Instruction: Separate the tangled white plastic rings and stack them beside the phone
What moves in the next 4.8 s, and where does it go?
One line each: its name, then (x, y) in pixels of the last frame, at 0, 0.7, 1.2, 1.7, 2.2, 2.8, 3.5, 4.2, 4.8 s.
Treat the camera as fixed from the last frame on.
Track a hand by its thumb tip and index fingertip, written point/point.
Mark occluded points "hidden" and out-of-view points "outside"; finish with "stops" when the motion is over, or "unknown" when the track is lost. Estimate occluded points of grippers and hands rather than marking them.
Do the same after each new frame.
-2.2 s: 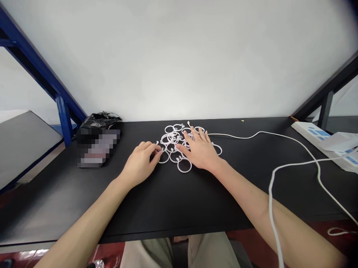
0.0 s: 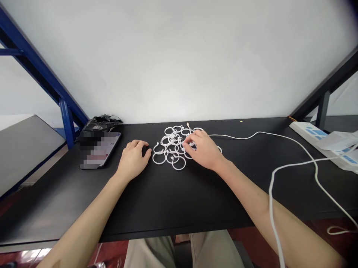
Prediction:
white plastic ring: (178, 162) (172, 156) (171, 156) (169, 158) (168, 157) (137, 145) (136, 145) hidden hidden
white plastic ring: (172, 157) (172, 157) (172, 157) (172, 157) (172, 157) (172, 157) (172, 157) (169, 156) (161, 149)
left hand: (150, 149)/(148, 145) (167, 154)/(168, 148) (164, 152)/(164, 151) (165, 154)/(165, 156) (164, 153)/(165, 155) (138, 142)/(141, 141) (141, 144)/(138, 142) (157, 151)/(157, 153) (157, 146)/(157, 145)
right hand: (185, 143)/(186, 146) (177, 150)/(178, 150) (174, 151)/(174, 154) (173, 153)/(174, 158) (170, 153)/(170, 157) (177, 147)/(175, 144) (180, 147)/(176, 144) (170, 148)/(170, 151) (165, 159)/(163, 160)

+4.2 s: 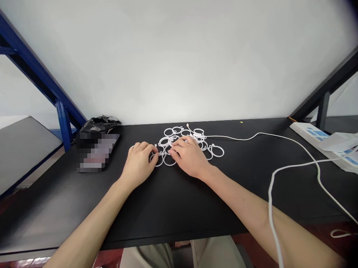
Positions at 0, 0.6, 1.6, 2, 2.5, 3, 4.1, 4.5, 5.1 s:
white plastic ring: (169, 159) (162, 152) (168, 158) (140, 145) (136, 146) (137, 149) stops
white plastic ring: hidden hidden hidden (170, 158) (169, 155) (169, 155) (166, 155) (146, 141) (132, 146)
left hand: (156, 153)/(157, 155) (157, 148)/(157, 147) (162, 154)/(163, 157) (136, 142)/(136, 143) (135, 145)/(133, 144) (140, 144)/(138, 143) (163, 152)/(165, 151) (144, 140)/(145, 139) (138, 144)/(135, 140)
right hand: (170, 150)/(170, 153) (165, 161)/(163, 162) (171, 154)/(168, 155) (169, 164)/(171, 160) (171, 159)/(171, 161) (169, 160)/(170, 161) (173, 153)/(170, 155) (164, 159)/(159, 146) (168, 165)/(165, 167)

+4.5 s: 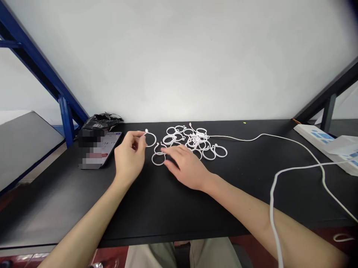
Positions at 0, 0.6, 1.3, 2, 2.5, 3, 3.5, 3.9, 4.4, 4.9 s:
white plastic ring: (149, 139) (135, 144) (136, 148) stops
white plastic ring: (158, 159) (167, 156) (166, 152) (168, 156) (169, 154) (138, 145) stops
left hand: (148, 138)/(149, 137) (141, 142)/(137, 138) (163, 147)/(163, 145) (167, 152)/(165, 155) (166, 150)/(164, 153) (138, 142)/(136, 146) (161, 148)/(161, 145) (164, 148)/(163, 144) (167, 148)/(164, 148) (166, 151)/(166, 153)
right hand: (167, 157)/(163, 144) (171, 164)/(168, 166) (172, 152)/(174, 153) (174, 155)/(172, 153) (175, 150)/(171, 147) (174, 159)/(172, 160) (172, 157)/(169, 157) (173, 152)/(175, 147) (176, 150)/(172, 147) (176, 154)/(172, 153)

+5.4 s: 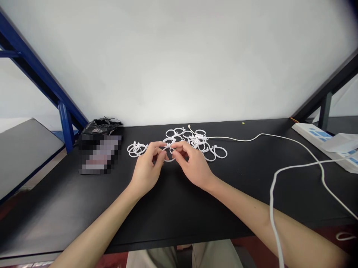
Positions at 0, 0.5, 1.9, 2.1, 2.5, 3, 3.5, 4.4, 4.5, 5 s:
white plastic ring: (169, 154) (169, 155) (169, 156) (168, 157) (169, 161) (156, 150) (143, 151) stops
left hand: (165, 152)/(166, 147) (165, 153)/(168, 148) (165, 152)/(165, 153) (164, 153)/(165, 154) (165, 157)/(168, 158) (152, 146)/(152, 146) (136, 143)/(136, 145) (176, 162)/(177, 161) (176, 159)/(176, 160) (175, 154)/(177, 153)
right hand: (175, 152)/(170, 149) (175, 154)/(169, 150) (175, 154)/(171, 155) (174, 155)/(170, 156) (175, 158)/(171, 161) (177, 151)/(173, 149) (183, 158)/(180, 157) (188, 152)/(182, 151) (188, 151)/(184, 150) (181, 152)/(175, 150)

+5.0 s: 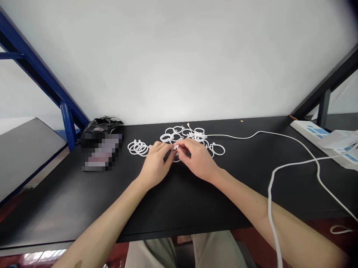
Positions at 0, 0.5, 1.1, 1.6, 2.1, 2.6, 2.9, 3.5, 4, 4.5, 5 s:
white plastic ring: (176, 153) (174, 150) (172, 152) (169, 147) (166, 146) (165, 145) (165, 145) (166, 146) (171, 151) (171, 155) (144, 145)
white plastic ring: hidden (171, 166) (170, 168) (174, 162) (175, 156) stops
white plastic ring: hidden (175, 160) (173, 161) (174, 147) (170, 154) (174, 146) (176, 139) (181, 147) (179, 147) stops
left hand: (174, 151)/(176, 150) (170, 147)/(171, 145) (170, 147)/(171, 148) (164, 142)/(163, 140) (165, 143)/(163, 143) (165, 141)/(160, 142) (164, 140)/(160, 142) (165, 142)/(162, 141) (171, 146)/(168, 148) (169, 151)/(169, 154) (143, 141)/(141, 143)
right hand: (179, 149)/(174, 148) (179, 146)/(177, 145) (177, 146)/(175, 148) (171, 151)/(173, 142) (181, 143)/(179, 142) (178, 148)/(177, 149) (181, 143)/(181, 144) (182, 147)/(182, 146) (178, 149)/(175, 146) (176, 152)/(170, 153) (174, 162)/(175, 158)

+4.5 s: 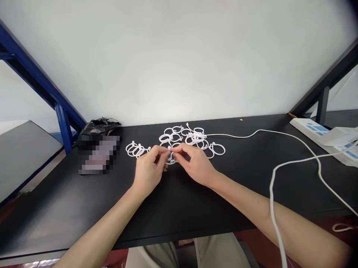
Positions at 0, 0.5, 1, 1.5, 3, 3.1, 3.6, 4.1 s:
white plastic ring: (170, 156) (143, 146) hidden hidden hidden hidden hidden hidden
white plastic ring: (177, 156) (177, 156) (173, 153) (171, 154) (143, 144) stops
white plastic ring: (177, 147) (177, 147) hidden hidden (167, 148) (168, 148) (172, 148) (171, 152)
left hand: (168, 152)/(168, 155) (141, 142)/(140, 144) (167, 149)/(167, 145) (169, 149)/(165, 154) (166, 147)/(166, 143) (167, 148)/(167, 142) (168, 149)/(164, 147) (169, 149)/(168, 151)
right hand: (175, 153)/(169, 153) (174, 163)/(175, 159) (176, 148)/(174, 150) (175, 150)/(173, 152) (176, 154)/(170, 155) (176, 152)/(170, 154) (177, 147)/(178, 144) (175, 149)/(173, 149)

